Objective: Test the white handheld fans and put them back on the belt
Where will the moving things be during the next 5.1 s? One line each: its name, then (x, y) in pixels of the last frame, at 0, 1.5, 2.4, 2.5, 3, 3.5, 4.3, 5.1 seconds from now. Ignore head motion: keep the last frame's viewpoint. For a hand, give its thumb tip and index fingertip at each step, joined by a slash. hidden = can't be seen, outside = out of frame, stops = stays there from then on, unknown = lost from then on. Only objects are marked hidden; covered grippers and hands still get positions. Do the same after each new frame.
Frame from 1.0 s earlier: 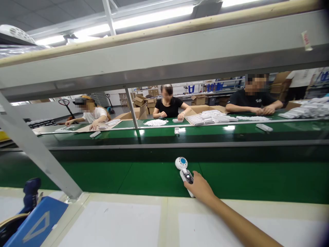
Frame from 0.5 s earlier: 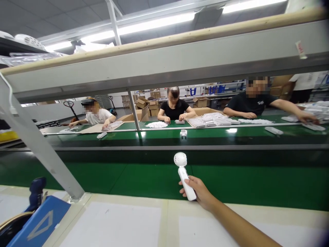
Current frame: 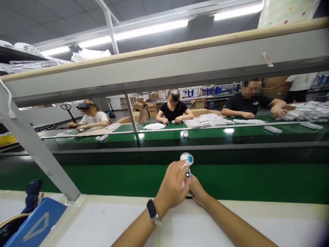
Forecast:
white handheld fan: (188, 172) (176, 181) (173, 184) (174, 184) (174, 184) (174, 183) (171, 174) (133, 170)
left hand: (187, 184)/(189, 168) (170, 184)/(170, 167) (168, 183)/(169, 165) (168, 183)/(168, 165) (168, 183)/(169, 165) (169, 183)/(169, 166) (178, 189)/(184, 187) (189, 203)/(189, 200)

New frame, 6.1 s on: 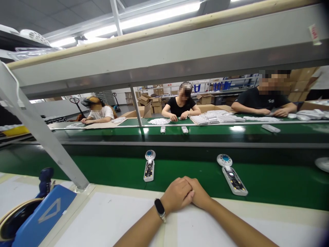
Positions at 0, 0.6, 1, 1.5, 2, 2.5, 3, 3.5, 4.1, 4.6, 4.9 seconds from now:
white handheld fan: (232, 175) (232, 175) (232, 175) (232, 175) (187, 170) (179, 169) (187, 170) (183, 182) (182, 184) stops
left hand: (193, 193)/(194, 193) (192, 192)/(194, 192) (191, 189)/(197, 188) (189, 189)/(193, 180) (186, 181)/(187, 173) (183, 183)/(180, 165) (186, 183)/(185, 169) (177, 171)/(175, 159) (178, 170)/(178, 161) stops
right hand: (185, 189)/(184, 190) (184, 189)/(185, 190) (186, 186)/(185, 185) (185, 185)/(180, 178) (191, 173)/(187, 169) (189, 175)/(186, 171) (186, 170)/(184, 168) (183, 181)/(180, 171) (180, 186)/(177, 177) (180, 187)/(177, 175) (182, 191)/(177, 176)

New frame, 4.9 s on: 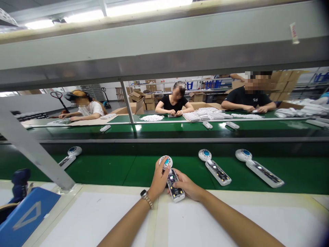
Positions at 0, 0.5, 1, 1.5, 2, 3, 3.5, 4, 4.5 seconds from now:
white handheld fan: (173, 180) (174, 180) (174, 180) (174, 179) (174, 180) (175, 171) (166, 166) (158, 164) (158, 164)
white handheld fan: (215, 167) (215, 167) (215, 167) (215, 167) (215, 167) (157, 166) (148, 164) (145, 159) (139, 159)
white handheld fan: (260, 168) (260, 168) (260, 168) (260, 168) (260, 168) (260, 168) (260, 168) (175, 166) (172, 163)
left hand: (168, 166)/(169, 157) (169, 166)/(169, 158) (169, 166)/(168, 158) (169, 166)/(168, 158) (168, 166)/(168, 158) (163, 166)/(157, 157) (159, 167)/(151, 160) (153, 166)/(147, 158) (144, 160)/(144, 160)
right hand: (173, 186)/(168, 172) (174, 185)/(168, 172) (174, 185)/(168, 171) (173, 185)/(168, 171) (173, 186)/(167, 168) (173, 177)/(179, 159) (173, 177)/(171, 169) (175, 173)/(180, 169) (178, 166)/(177, 169)

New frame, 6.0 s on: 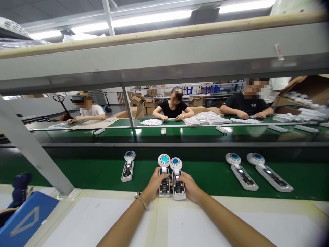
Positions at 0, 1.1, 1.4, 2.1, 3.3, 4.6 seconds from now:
white handheld fan: (164, 176) (166, 176) (166, 177) (166, 176) (163, 175) (137, 174)
white handheld fan: (178, 179) (178, 179) (179, 178) (179, 178) (177, 178) (152, 170)
white handheld fan: (269, 173) (269, 173) (269, 173) (269, 173) (269, 173) (193, 178)
left hand: (169, 173)/(165, 170) (169, 178)/(167, 170) (170, 178)/(167, 170) (169, 180)/(167, 170) (168, 179)/(165, 168) (131, 161)/(136, 164)
right hand: (176, 179)/(174, 173) (176, 179)/(175, 172) (177, 180)/(176, 172) (178, 181)/(177, 173) (175, 186)/(173, 169) (196, 158)/(186, 164)

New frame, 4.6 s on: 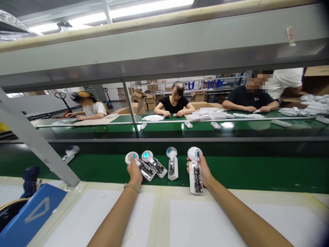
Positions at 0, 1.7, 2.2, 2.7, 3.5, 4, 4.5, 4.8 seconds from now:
white handheld fan: (140, 167) (90, 164) stops
white handheld fan: (154, 164) (132, 157) (125, 157) (133, 155) (141, 156) (148, 160) (148, 161) (145, 164)
white handheld fan: (173, 164) (150, 169) (151, 179) (156, 174) (155, 200) (156, 205) (159, 207) (177, 172)
white handheld fan: (195, 171) (158, 175) stops
left hand: (134, 155)/(139, 158) (143, 164)/(144, 162) (132, 162)/(132, 160) (139, 157)/(138, 154) (141, 153)/(149, 153) (147, 158)/(157, 161) (152, 162)/(153, 166) (147, 157)/(150, 159)
right hand: (198, 152)/(188, 159) (152, 180)/(152, 166) (160, 186)/(159, 179) (171, 174)/(168, 173) (158, 208)/(148, 208) (156, 209)/(147, 212) (158, 195)/(149, 202) (179, 165)/(174, 163)

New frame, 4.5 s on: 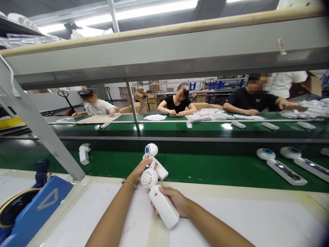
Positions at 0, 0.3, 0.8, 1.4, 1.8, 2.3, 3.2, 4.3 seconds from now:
white handheld fan: (150, 158) (147, 160) (157, 159) (165, 166) stops
white handheld fan: (160, 199) (178, 168) (187, 166) (180, 165) (178, 166) stops
left hand: (153, 159)/(155, 163) (149, 154)/(152, 155) (160, 155)/(160, 155) (168, 168)/(167, 161) (170, 169)/(168, 161) (169, 170)/(168, 161) (170, 174)/(168, 162) (169, 174)/(168, 162)
right hand: (159, 188)/(151, 194) (180, 161)/(175, 160) (185, 157)/(183, 162) (179, 167)/(178, 159) (178, 168)/(177, 160) (177, 169)/(177, 159) (177, 171)/(177, 161) (176, 171)/(177, 160)

